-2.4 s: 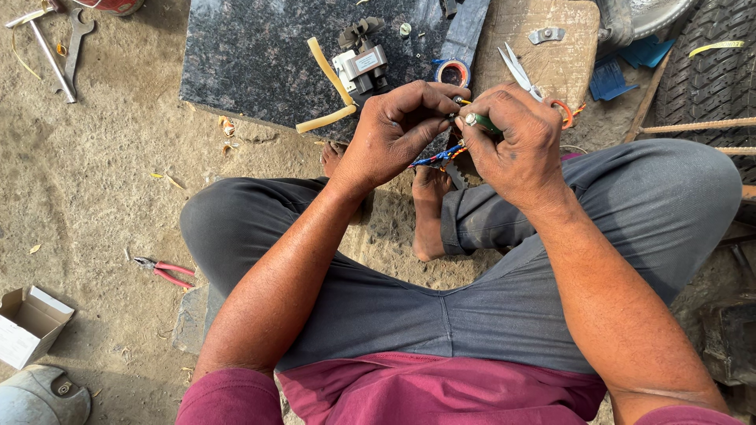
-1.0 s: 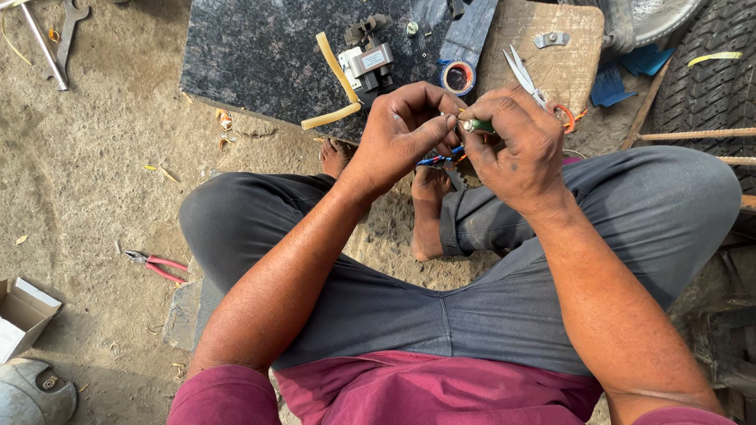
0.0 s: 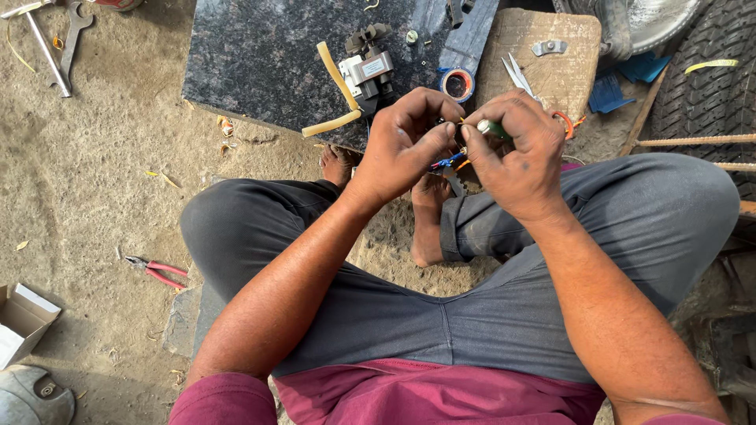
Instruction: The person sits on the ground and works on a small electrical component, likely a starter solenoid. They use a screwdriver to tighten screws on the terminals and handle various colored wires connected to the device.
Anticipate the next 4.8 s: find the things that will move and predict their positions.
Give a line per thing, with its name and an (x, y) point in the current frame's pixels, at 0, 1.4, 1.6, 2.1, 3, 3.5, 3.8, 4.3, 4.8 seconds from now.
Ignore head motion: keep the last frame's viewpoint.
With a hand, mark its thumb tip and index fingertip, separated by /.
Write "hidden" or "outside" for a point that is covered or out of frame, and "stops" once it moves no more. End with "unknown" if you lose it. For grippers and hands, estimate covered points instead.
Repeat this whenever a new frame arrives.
green-handled screwdriver: (494, 130) (478, 136) (470, 147) (489, 127) (476, 152) (491, 134) (500, 132) stops
twisted multicolored wires: (454, 158) (451, 161) (449, 162) (466, 169) (454, 171) (452, 166) (456, 163) stops
left hand: (450, 128)/(454, 115) (448, 129)/(454, 119) (447, 131)/(452, 123) (452, 147)/(452, 132) (455, 137)/(453, 130) (448, 128)/(449, 118) (445, 127)/(459, 104) (448, 123)/(461, 102) (461, 130)/(468, 107)
right hand: (467, 129)/(476, 125) (460, 129)/(470, 123) (461, 139)/(465, 128) (471, 135)/(466, 139) (466, 139)/(475, 137) (465, 140)/(469, 126) (473, 130)/(480, 124) (481, 129)/(489, 126) (485, 128)/(493, 128)

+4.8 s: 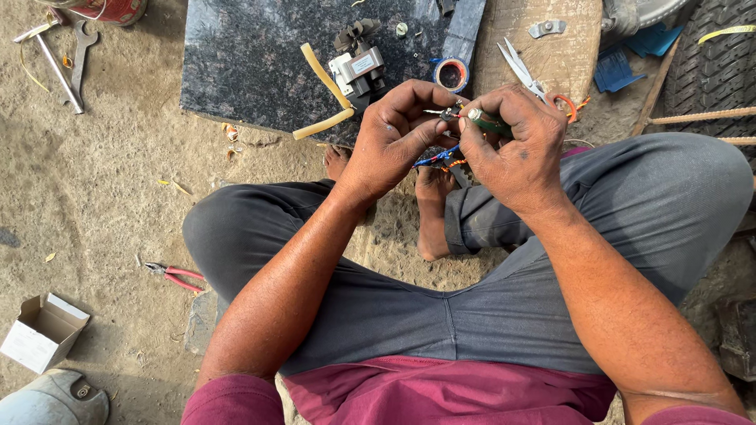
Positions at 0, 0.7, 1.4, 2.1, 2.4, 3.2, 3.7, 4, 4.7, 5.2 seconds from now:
green-handled screwdriver: (487, 122) (487, 123) (486, 124) (484, 117) (496, 111) (513, 84) (526, 88) (522, 91) (511, 102) (508, 100)
twisted multicolored wires: (446, 156) (447, 156) (447, 156) (445, 153) (451, 150) (462, 140) (466, 139) stops
left hand: (443, 123)/(449, 99) (445, 125)/(451, 102) (445, 124)/(452, 102) (447, 121)/(456, 98) (459, 136)/(462, 104) (436, 115)/(446, 101) (438, 113)/(447, 99) (439, 118)/(449, 102) (436, 126)/(447, 112) (434, 120)/(446, 106)
right hand: (468, 120)/(474, 119) (463, 120)/(472, 118) (463, 121)/(470, 118) (462, 118)/(468, 110) (463, 120)/(474, 105) (498, 83)/(501, 77) (501, 89)/(554, 44) (499, 92)/(541, 68) (489, 96)/(515, 81) (486, 99)/(515, 85)

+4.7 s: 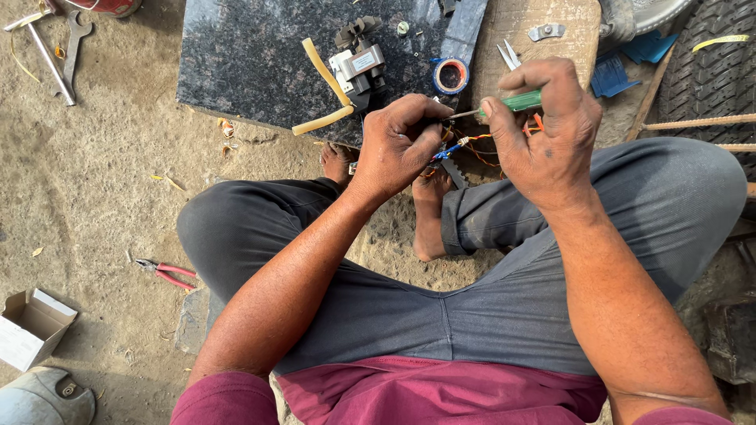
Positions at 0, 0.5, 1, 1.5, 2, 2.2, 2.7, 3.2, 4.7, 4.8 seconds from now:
right hand: (487, 99)/(513, 85) (484, 102)/(512, 88) (494, 99)/(523, 83) (505, 97)/(531, 77) (498, 98)/(529, 83) (490, 105)/(519, 87) (491, 112)/(509, 98) (481, 107)/(506, 85) (479, 112)/(494, 104) (479, 114)/(494, 104)

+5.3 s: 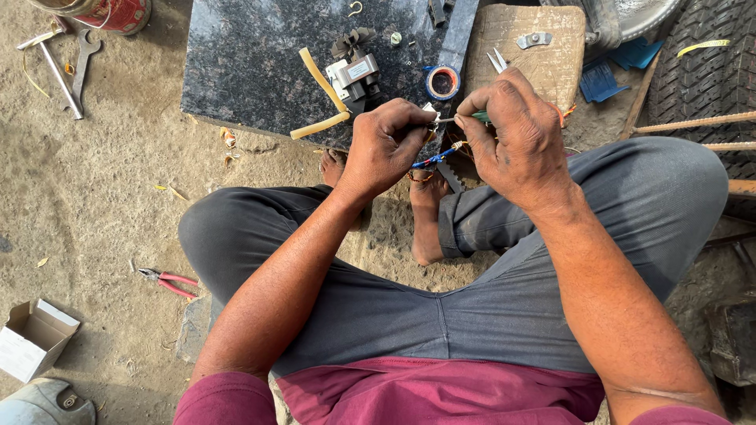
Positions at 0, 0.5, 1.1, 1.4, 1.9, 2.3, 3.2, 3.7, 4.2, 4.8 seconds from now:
green-handled screwdriver: (475, 117) (471, 117) (475, 117) (477, 121) (481, 122) (504, 100) (486, 114) (475, 119) (473, 122) (473, 151)
black two-pin plug insert: (430, 124) (428, 124) (429, 125) (429, 125) (429, 126) (426, 103) (419, 97) (418, 102) (414, 105) (414, 96)
left hand: (423, 129)/(431, 116) (423, 128)/(430, 118) (425, 130)/(431, 118) (425, 129)/(431, 119) (424, 132)/(429, 122) (424, 120)/(425, 100) (424, 106)/(426, 89) (423, 108)/(424, 90) (419, 111)/(417, 97) (420, 104)/(423, 76)
right hand: (459, 115)/(469, 108) (456, 123)/(464, 109) (456, 119)/(467, 111) (456, 113)/(468, 108) (461, 112)/(470, 104) (485, 99)/(516, 72) (471, 114)/(491, 110) (459, 122)/(479, 117) (460, 120)/(476, 117) (481, 121)/(466, 115)

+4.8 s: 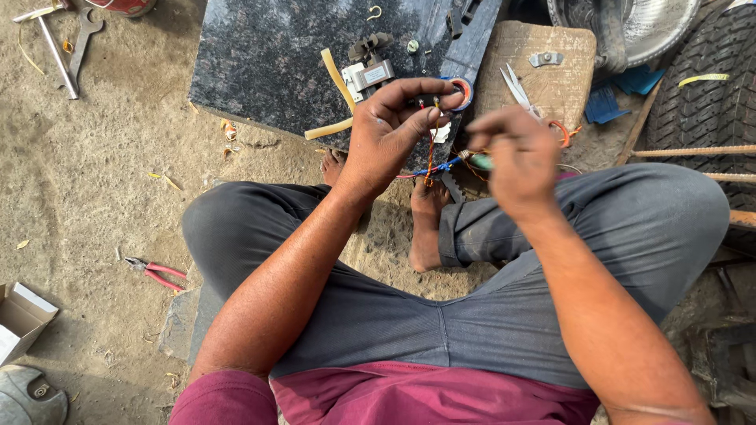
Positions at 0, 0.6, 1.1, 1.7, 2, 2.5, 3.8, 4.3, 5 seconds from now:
black two-pin plug insert: (428, 103) (429, 108) (423, 106) (435, 114) (439, 117) (451, 117) (595, 53) (557, 59) (472, 101)
twisted multicolored wires: (459, 157) (438, 170) (431, 170) (433, 169) (440, 172) (451, 166) (520, 141) (521, 137) (477, 147)
white plastic plug cover: (441, 131) (441, 131) (441, 131) (441, 131) (441, 131) (441, 131) (441, 131) (446, 120) (460, 108)
left hand: (433, 111)/(438, 84) (434, 119)/(444, 94) (424, 114)/(437, 91) (434, 126)/(445, 96) (435, 130)/(454, 104) (444, 128)/(462, 96) (445, 134)/(437, 119) (454, 131)/(447, 110) (465, 114)/(472, 83)
right hand: (492, 132)/(478, 125) (437, 157)/(456, 159) (437, 157)/(431, 159) (433, 159)/(434, 137) (449, 145)/(443, 133) (461, 128)/(460, 126) (600, 68)/(598, 71) (568, 78)/(568, 81) (487, 110)/(484, 110)

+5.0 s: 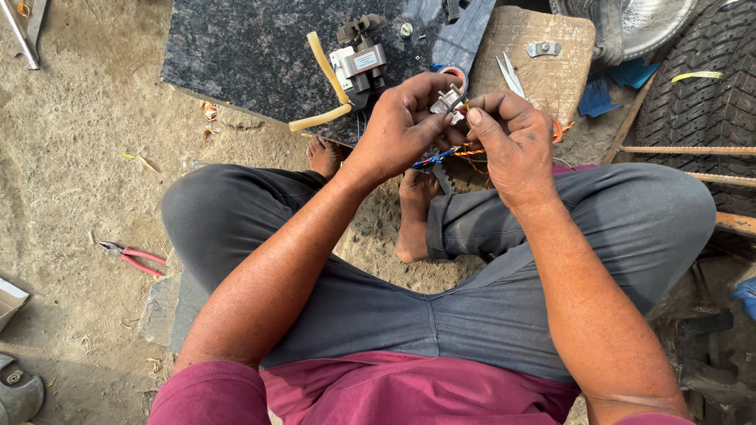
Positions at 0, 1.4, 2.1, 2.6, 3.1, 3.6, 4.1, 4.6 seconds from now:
black two-pin plug insert: (457, 103) (506, 42) (489, 71) (473, 80) (456, 94) (466, 89) stops
twisted multicolored wires: (461, 150) (464, 129) (467, 131) (460, 137) (455, 140) (464, 134) (467, 133) (473, 134)
white plastic plug cover: (445, 109) (461, 74) hidden hidden (431, 133) (436, 116) (453, 103) (462, 110)
left hand: (450, 116)/(458, 84) (460, 93)/(464, 63) (468, 91)/(473, 89) (466, 89)/(462, 79) (445, 99)/(453, 101) (444, 92)/(453, 89) (453, 107)/(457, 95) (468, 124)/(473, 80)
right hand: (472, 113)/(469, 113) (506, 44)/(503, 51) (502, 73)/(502, 79) (483, 86)/(483, 87) (471, 114)/(471, 107) (480, 105)/(482, 103) (481, 103)/(483, 104) (482, 103)/(485, 96)

